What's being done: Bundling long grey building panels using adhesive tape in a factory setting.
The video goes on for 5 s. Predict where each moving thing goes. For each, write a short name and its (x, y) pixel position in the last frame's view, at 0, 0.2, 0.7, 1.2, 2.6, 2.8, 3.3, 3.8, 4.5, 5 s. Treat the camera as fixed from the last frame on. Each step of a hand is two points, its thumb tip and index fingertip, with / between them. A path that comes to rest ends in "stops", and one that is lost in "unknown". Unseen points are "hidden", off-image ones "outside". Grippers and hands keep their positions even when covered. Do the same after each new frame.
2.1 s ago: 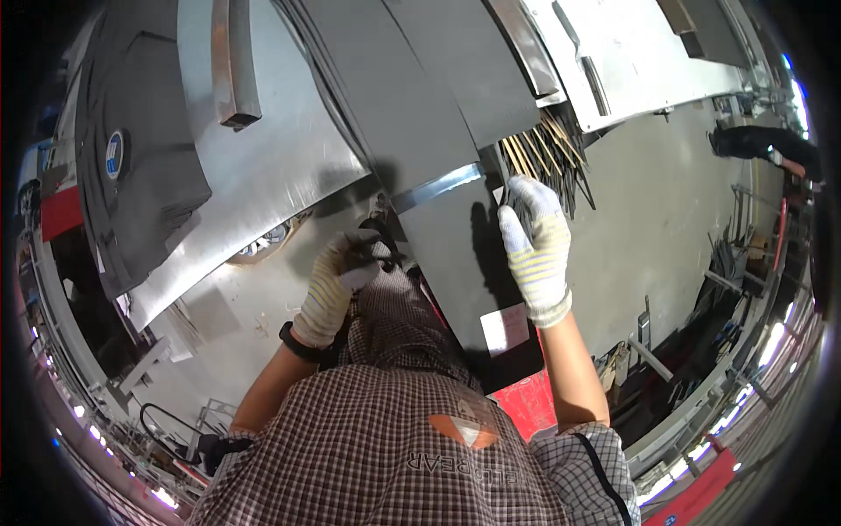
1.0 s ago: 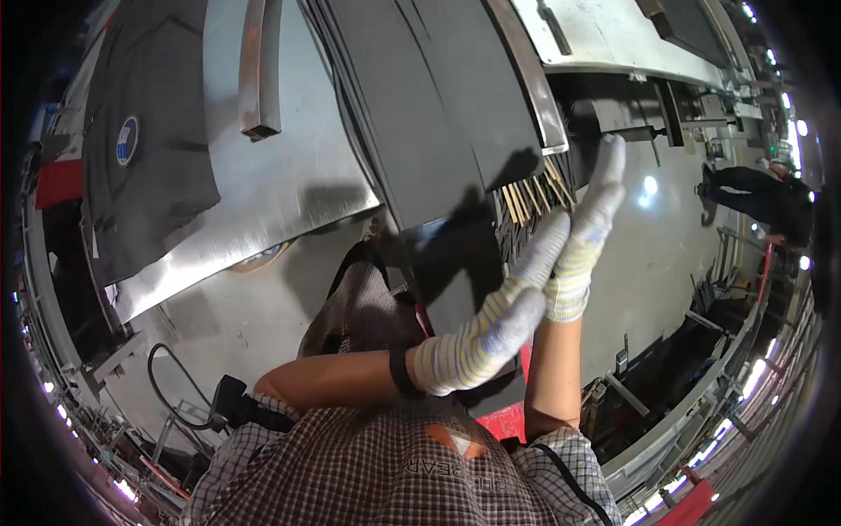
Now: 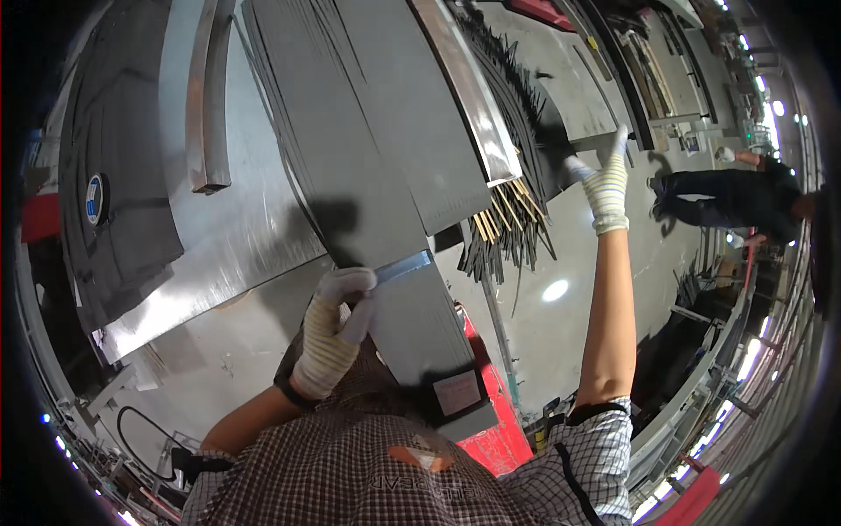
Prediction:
taped bundle of long grey panels with white label: (392, 243) (392, 243) (402, 312) (404, 337) (411, 332) (419, 329) (424, 331) (409, 316) (346, 154) (294, 46)
left hand: (364, 305)/(363, 279) (333, 310)/(311, 279) (388, 321)/(350, 295) (373, 309)/(328, 283) (379, 273)/(369, 254) (380, 269)/(375, 253) (352, 253)/(322, 224) (335, 224)/(326, 204) (306, 157)/(290, 146) (288, 114)/(270, 111)
right hand: (576, 150)/(614, 122) (538, 171)/(533, 164) (438, 274)/(430, 265) (437, 273)/(429, 260) (434, 267)/(432, 264) (440, 266)/(438, 255) (544, 440)/(543, 448) (509, 431)/(482, 433) (492, 380)/(454, 378) (442, 281)/(395, 279)

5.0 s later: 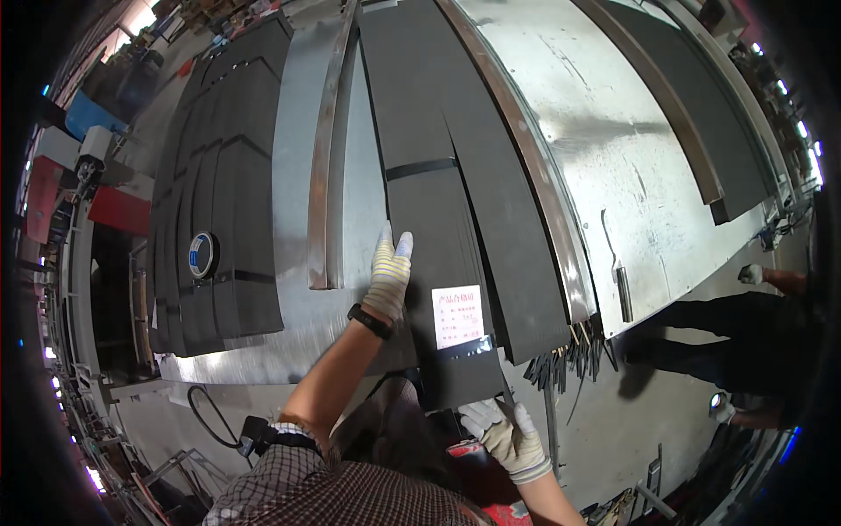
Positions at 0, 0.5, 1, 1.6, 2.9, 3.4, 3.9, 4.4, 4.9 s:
taped bundle of long grey panels with white label: (423, 178) (402, 159) (431, 164) (597, 419) stops
long knife with wooden handle: (616, 267) (619, 264) (626, 224) (441, 439) outside outside outside (599, 515) outside
left hand: (409, 235)/(389, 224) (412, 275)/(399, 257) (447, 299)/(407, 266) (421, 293)/(434, 265) (497, 513)/(507, 504) (552, 439)/(547, 429) (568, 412)/(562, 392) (538, 386)/(527, 370) (576, 420)/(563, 402)
right hand: (522, 404)/(480, 395) (609, 315)/(608, 312) (610, 251)/(619, 232) (479, 416)/(477, 389) outside outside/(566, 525) (582, 491)/(587, 481) (571, 506)/(575, 503) (592, 523)/(597, 514)

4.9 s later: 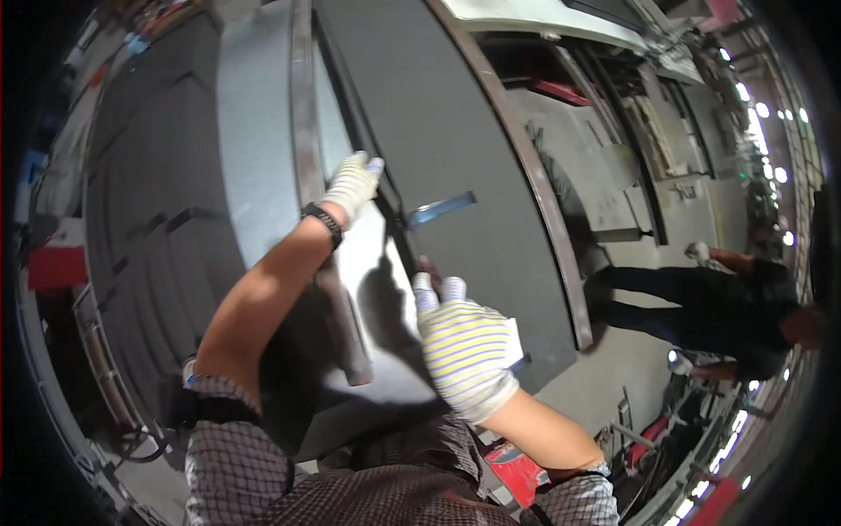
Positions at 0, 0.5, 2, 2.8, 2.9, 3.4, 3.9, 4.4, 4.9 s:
long knife with wooden handle: (420, 259) (386, 209) (391, 253) (393, 254) (393, 263) (416, 278) (431, 289) (435, 314) (431, 319)
left hand: (382, 163)/(366, 155) (367, 157)/(354, 157) (342, 73)/(300, 77) (376, 170)/(337, 155) (372, 170)/(335, 158) (387, 174)/(345, 157) (430, 184)/(406, 145) stops
right hand: (443, 310)/(440, 281) (404, 247)/(400, 221) (397, 293)/(396, 263) (401, 295)/(406, 273) (403, 306)/(409, 282) (441, 320)/(431, 288) (443, 332)/(438, 293) (440, 357)/(442, 318) (444, 285)/(424, 304)

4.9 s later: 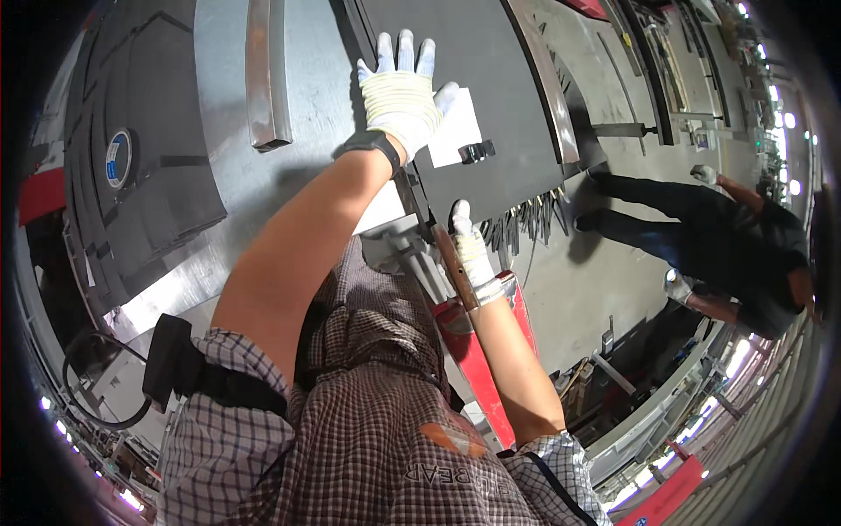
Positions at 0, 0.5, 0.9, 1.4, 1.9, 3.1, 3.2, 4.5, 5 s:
long knife with wooden handle: (436, 234) (451, 259) (455, 271) (433, 235) (499, 223) (510, 75) stops
bunch of thin grey offcut strips: hidden hidden hidden hidden hidden (352, 73) (352, 69) (303, 56) (365, 135)
left hand: (449, 86)/(428, 39) (454, 82)/(425, 32) (453, 83)/(425, 32) (454, 83)/(428, 33) (447, 77)/(423, 29) (416, 203)/(413, 205) (416, 202)/(415, 205) (382, 210)/(390, 196) (404, 316)/(405, 297)
right hand: (456, 201)/(431, 218) (451, 263)/(457, 265) (457, 266)/(457, 280) (434, 248)/(439, 243) (499, 239)/(524, 220) (416, 141)/(446, 98) unknown

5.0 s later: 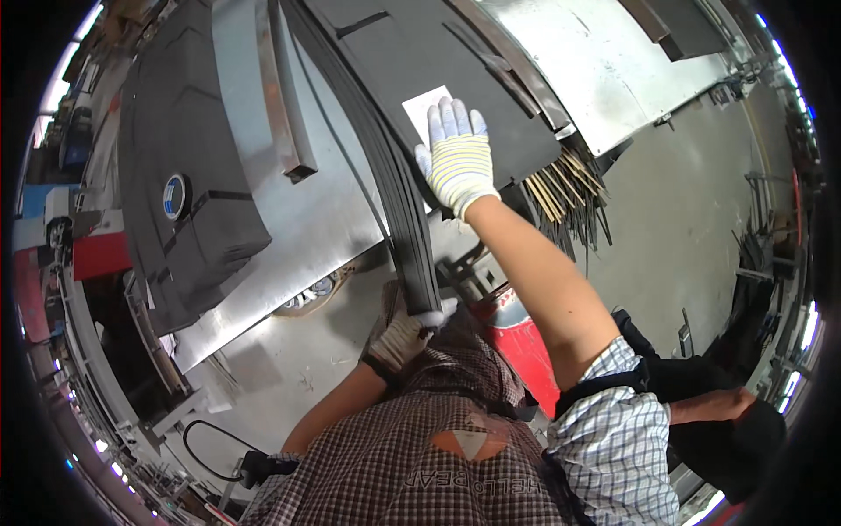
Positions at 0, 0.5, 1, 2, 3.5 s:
bunch of thin grey offcut strips: (381, 151) (381, 219) (299, 261) (300, 19) (701, 319)
left hand: (444, 313)/(445, 298) (420, 374)/(424, 362) (374, 407)/(395, 364) (412, 72)/(411, 76) (774, 262)/(776, 248)
right hand: (421, 147)/(437, 106) (428, 141)/(439, 100) (434, 152)/(452, 79) (540, 220)/(554, 182) (524, 446)/(527, 434)

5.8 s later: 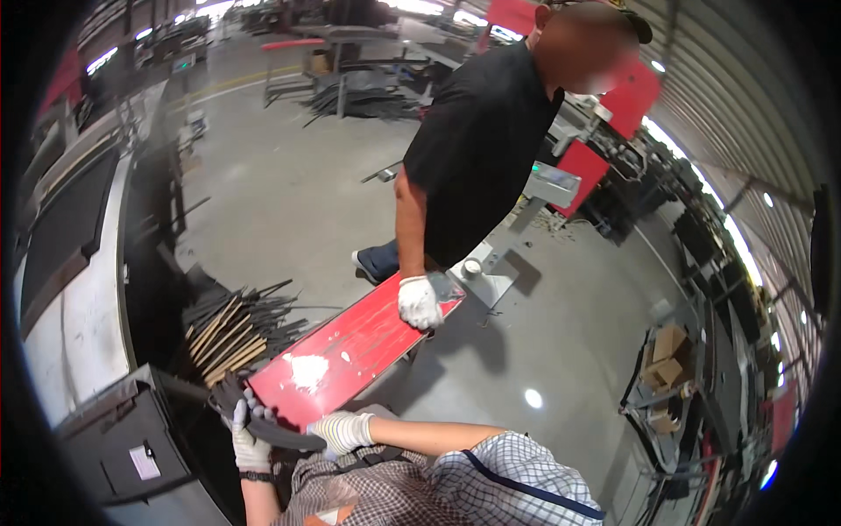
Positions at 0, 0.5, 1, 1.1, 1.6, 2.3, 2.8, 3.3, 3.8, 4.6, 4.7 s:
bunch of thin grey offcut strips: (250, 410) (322, 329) (403, 390) (414, 339) (326, 216) (246, 289) hidden hidden hidden hidden hidden
left hand: (241, 403)/(244, 394) (349, 389)/(338, 376) (373, 410)/(376, 407) (361, 393)/(365, 390) (303, 436)/(301, 432) (316, 450)/(320, 450) (177, 491)/(182, 492) (155, 483)/(165, 488) (152, 495)/(159, 501) (139, 490)/(139, 494) (136, 488)/(136, 489)
right hand: (323, 449)/(313, 436) (217, 422)/(230, 423) (459, 439)/(459, 436) (449, 401)/(447, 398) (371, 200)/(366, 201) (253, 254)/(253, 267) (162, 360)/(162, 360) (150, 483)/(127, 474) (145, 472)/(131, 473) (145, 472)/(131, 472) unknown

